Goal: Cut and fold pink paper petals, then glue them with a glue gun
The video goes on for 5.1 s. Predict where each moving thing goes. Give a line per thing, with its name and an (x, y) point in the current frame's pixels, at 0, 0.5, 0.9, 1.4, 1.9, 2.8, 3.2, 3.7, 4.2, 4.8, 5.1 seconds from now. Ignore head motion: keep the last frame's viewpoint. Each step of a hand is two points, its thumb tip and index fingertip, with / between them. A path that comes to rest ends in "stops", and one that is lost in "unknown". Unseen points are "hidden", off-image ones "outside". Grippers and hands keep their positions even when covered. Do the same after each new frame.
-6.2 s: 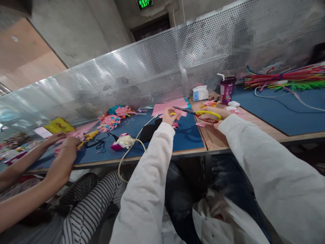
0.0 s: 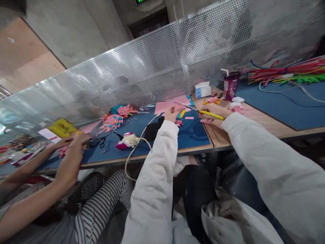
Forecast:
right hand: (202, 116)/(201, 117) (203, 116)/(202, 117) (202, 116)/(201, 117) (202, 116)/(201, 117) (203, 116)/(202, 118) (202, 116)/(203, 118) (203, 116)/(203, 118) (202, 115)/(205, 118) (200, 117)/(203, 119) (198, 115)/(202, 115) (201, 111)/(203, 110)

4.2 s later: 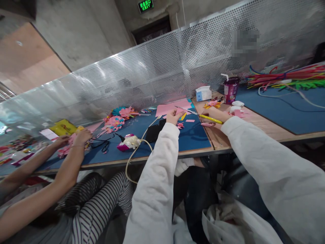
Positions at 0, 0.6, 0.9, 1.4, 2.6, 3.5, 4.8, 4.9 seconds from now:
small pink paper piece: (179, 112) (179, 112) (179, 111) (179, 115) (173, 113) (195, 121) (196, 125) (196, 125)
left hand: (185, 112)/(181, 111) (185, 111)/(181, 111) (184, 109)/(180, 112) (184, 111)/(180, 113) (170, 108)/(176, 112) (195, 121)/(197, 120) (197, 122)/(195, 125) (197, 121)/(195, 125)
right hand: (201, 120)/(204, 122) (199, 118)/(203, 118) (202, 114)/(204, 113) (203, 117)/(205, 114) (206, 128)/(197, 124) (197, 119)/(198, 123) (200, 126)/(198, 126) (199, 127)/(196, 126)

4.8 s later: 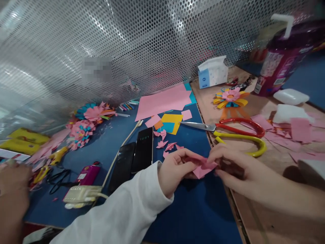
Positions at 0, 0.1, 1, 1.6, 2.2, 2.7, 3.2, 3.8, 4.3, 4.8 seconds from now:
small pink paper piece: (205, 168) (205, 168) (210, 172) (209, 173) (211, 172) (211, 172) (211, 173) (212, 173) (210, 171) (209, 168)
left hand: (207, 163)/(202, 160) (207, 162)/(202, 160) (219, 186)/(211, 164) (211, 167)/(203, 166) (211, 170)/(205, 169) (210, 169)/(206, 169) (210, 169)/(205, 169) (210, 169)/(205, 169) (207, 167)/(205, 168) (206, 164)/(202, 165)
right hand: (215, 173)/(209, 171) (213, 175)/(205, 170) (213, 168)/(216, 175) (210, 167)/(210, 167) (205, 173)/(211, 178) (206, 172)/(212, 178) (207, 172)/(211, 178) (206, 172)/(210, 178) (205, 171)/(210, 176) (207, 164)/(210, 174)

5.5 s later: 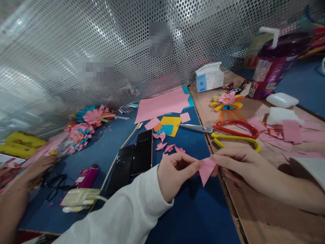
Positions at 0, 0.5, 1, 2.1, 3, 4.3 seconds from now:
small pink paper piece: (206, 169) (204, 165) (211, 165) (203, 157) (201, 155) (203, 156)
left hand: (204, 164)/(200, 165) (201, 161)/(199, 162) (205, 163)/(202, 165) (192, 151)/(194, 159) (200, 158)/(196, 147) (201, 159)/(197, 150)
right hand: (211, 155)/(215, 176) (211, 151)/(216, 173) (202, 176)/(210, 189) (204, 175)/(210, 180) (204, 168)/(209, 177) (203, 177)/(219, 185)

